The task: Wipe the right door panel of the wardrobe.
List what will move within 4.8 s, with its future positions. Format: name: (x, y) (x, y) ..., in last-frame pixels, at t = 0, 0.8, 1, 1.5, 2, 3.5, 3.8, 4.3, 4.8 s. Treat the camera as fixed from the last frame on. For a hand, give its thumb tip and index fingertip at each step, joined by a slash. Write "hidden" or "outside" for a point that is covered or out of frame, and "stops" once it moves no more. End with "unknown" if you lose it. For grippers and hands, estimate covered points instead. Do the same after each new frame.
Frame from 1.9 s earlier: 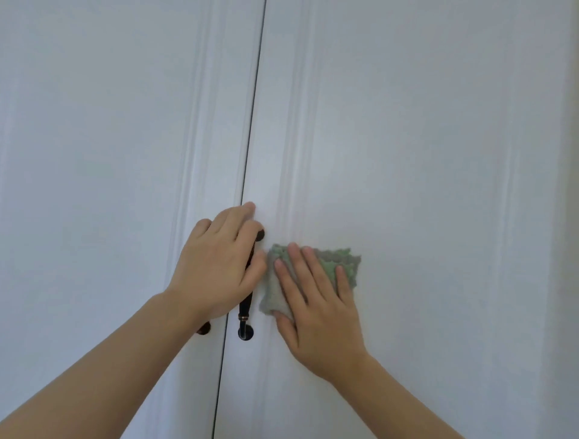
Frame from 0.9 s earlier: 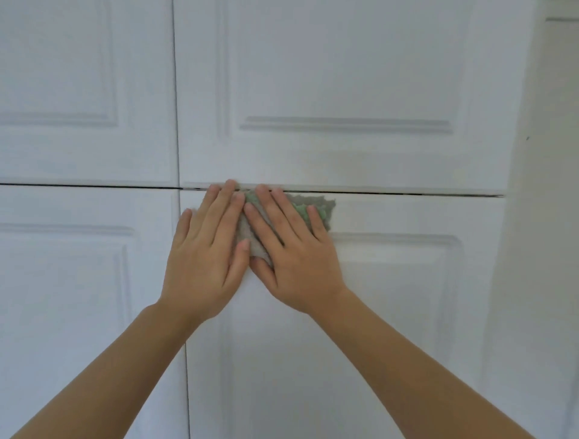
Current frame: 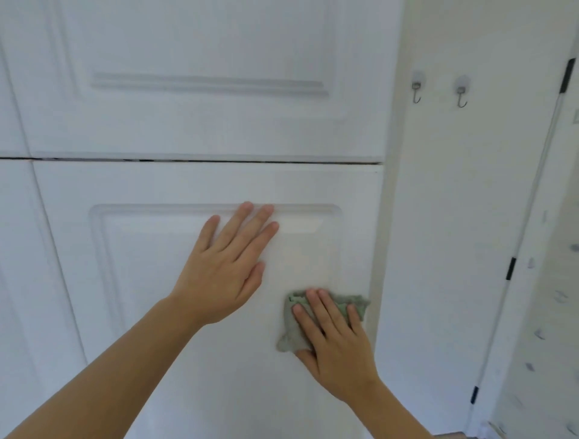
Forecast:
gray-green cleaning rag: (321, 319) (299, 101) (178, 74) (318, 49) outside outside outside (51, 2) (97, 91)
left hand: (260, 256)/(271, 217) (161, 115)/(161, 65) (90, 110)/(86, 58) (69, 74)/(69, 35) (18, 8)/outside outside outside outside outside
right hand: (295, 333)/(297, 292) (257, 96)/(303, 57) (134, 91)/(162, 34) (283, 35)/outside (51, 11)/outside outside outside (10, 32)/outside (61, 123)/(54, 62)

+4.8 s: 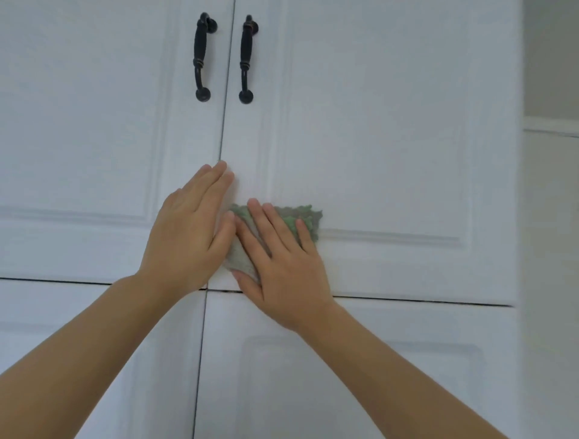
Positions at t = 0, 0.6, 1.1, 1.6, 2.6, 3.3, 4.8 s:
gray-green cleaning rag: (270, 237) (486, 264) (480, 138) (483, 267) (373, 296) (262, 362) (468, 431)
left hand: (229, 210)/(228, 172) (396, 207)/(393, 174) (388, 204)/(387, 169) (400, 239)/(399, 202) (259, 301)/(263, 257) (205, 355)/(216, 309) (389, 421)/(396, 378)
right hand: (237, 262)/(243, 215) (450, 270)/(483, 228) (451, 140)/(484, 101) (448, 277)/(478, 232) (333, 310)/(359, 271) (222, 386)/(240, 337) outside/(470, 403)

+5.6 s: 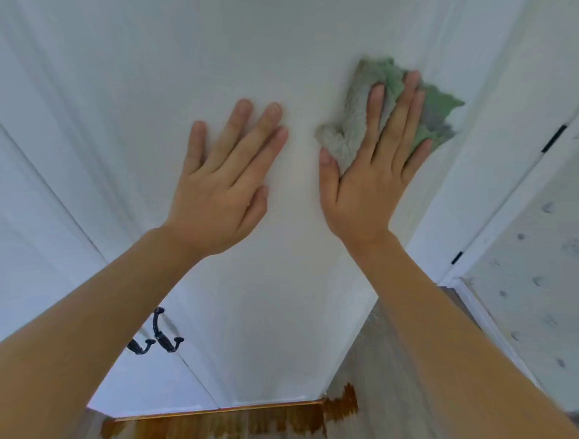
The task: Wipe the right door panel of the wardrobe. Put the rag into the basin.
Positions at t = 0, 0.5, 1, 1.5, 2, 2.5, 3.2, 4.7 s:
gray-green cleaning rag: (387, 116) (339, 218) (237, 290) (209, 272) (234, 202) (301, 275) (272, 348) hidden
left hand: (262, 170)/(279, 116) (202, 232)/(204, 186) (153, 293)/(146, 252) (156, 292)/(149, 255) (160, 289)/(151, 254) (198, 299)/(192, 260) (225, 330)/(239, 299) unknown
right hand: (334, 138)/(385, 85) (300, 223)/(348, 192) (237, 305)/(205, 291) (199, 288)/(173, 268) (206, 225)/(217, 188) (293, 287)/(271, 270) (271, 356)/(267, 326) unknown

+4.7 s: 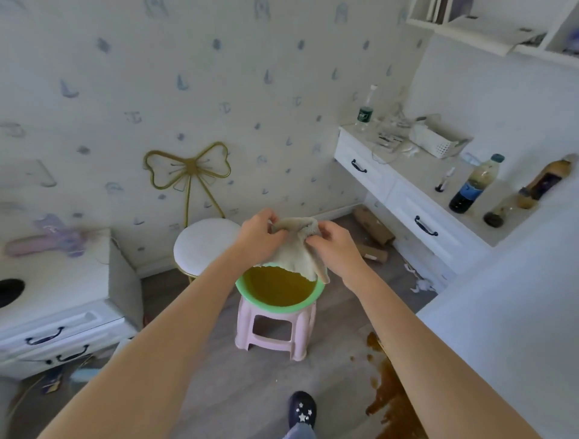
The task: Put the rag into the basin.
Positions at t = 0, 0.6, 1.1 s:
gray-green cleaning rag: (295, 246) (282, 228) (281, 262)
left hand: (286, 229)/(280, 227) (273, 216)/(270, 214) (270, 252)/(270, 251)
right hand: (306, 234)/(305, 226) (289, 221)/(287, 218) (290, 253)/(292, 254)

